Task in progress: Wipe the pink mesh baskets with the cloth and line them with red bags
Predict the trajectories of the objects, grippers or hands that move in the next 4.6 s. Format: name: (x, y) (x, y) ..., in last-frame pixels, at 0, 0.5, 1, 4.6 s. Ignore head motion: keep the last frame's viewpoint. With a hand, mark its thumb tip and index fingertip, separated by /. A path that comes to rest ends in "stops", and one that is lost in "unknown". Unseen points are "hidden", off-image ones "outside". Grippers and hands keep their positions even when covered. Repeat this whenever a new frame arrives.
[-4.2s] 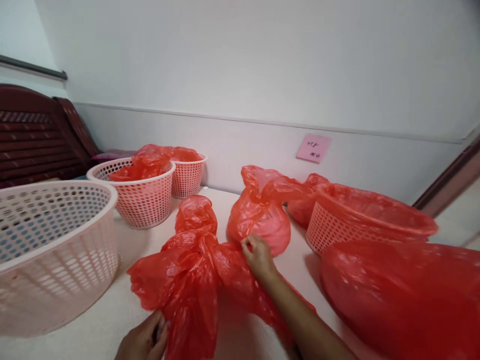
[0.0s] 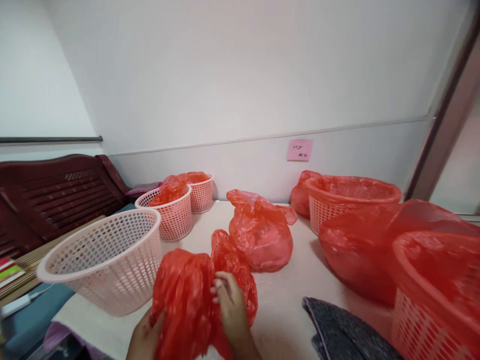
crumpled red plastic bags: (195, 295) (207, 286) (202, 285) (204, 269)
left hand: (167, 307)/(170, 304) (188, 280)/(190, 280) (168, 275)/(168, 273) (225, 290)/(223, 291)

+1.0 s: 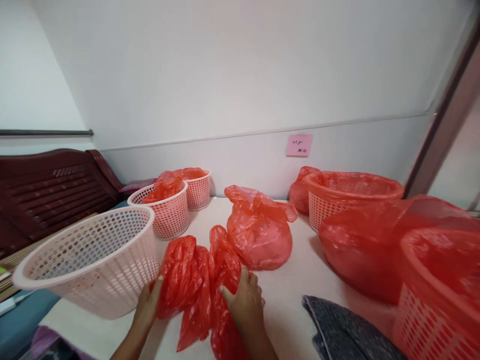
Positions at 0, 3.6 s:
crumpled red plastic bags: (199, 285) (201, 269)
left hand: (162, 276)/(162, 273) (223, 291)/(221, 292)
right hand: (226, 287)/(241, 268) (244, 291)/(237, 280)

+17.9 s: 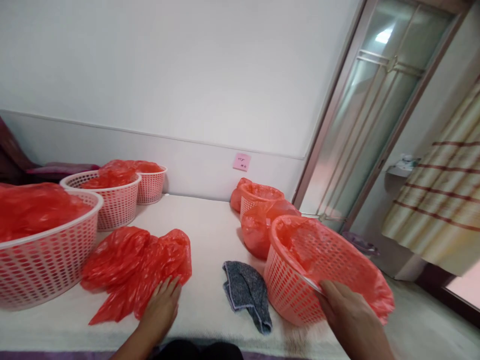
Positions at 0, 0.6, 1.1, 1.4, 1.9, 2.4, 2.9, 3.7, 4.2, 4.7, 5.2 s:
crumpled red plastic bags: (141, 265) (116, 261) (65, 282) stops
pink mesh basket: (315, 275) (273, 279) (219, 284) (202, 279) (204, 287) (208, 296) (211, 306) (211, 306) (211, 306) (213, 293) (209, 289)
red plastic liner bag: (330, 258) (282, 260) (233, 263) (210, 258) (213, 257) (214, 257) (215, 254) (222, 266) (215, 285) (212, 279) (211, 284)
left hand: (170, 303)/(180, 286) (157, 292)/(161, 279) (157, 300)/(163, 284) (156, 305)/(156, 285) (165, 294)/(159, 271) (158, 272)/(172, 256) (150, 235)/(158, 239) (178, 224)/(171, 238) (216, 301)/(214, 271) (215, 313)/(229, 302) (196, 284)/(204, 260)

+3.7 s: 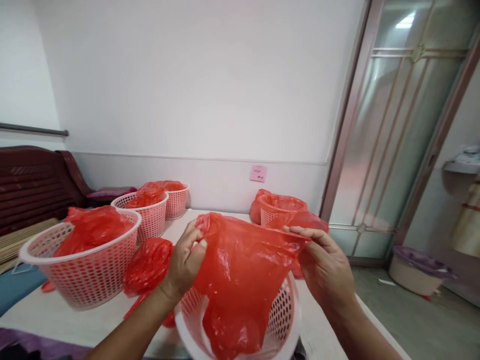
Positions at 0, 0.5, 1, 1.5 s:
pink mesh basket: (240, 315) (240, 315) (237, 302) (232, 297)
red plastic liner bag: (241, 275) (237, 293) (234, 287) (234, 292)
left hand: (203, 237)/(199, 249) (238, 309)/(236, 281) (239, 320)/(250, 309) (221, 291)/(226, 270)
right hand: (304, 234)/(306, 233) (248, 280)/(249, 276) (256, 244)/(255, 247) (245, 276)/(241, 272)

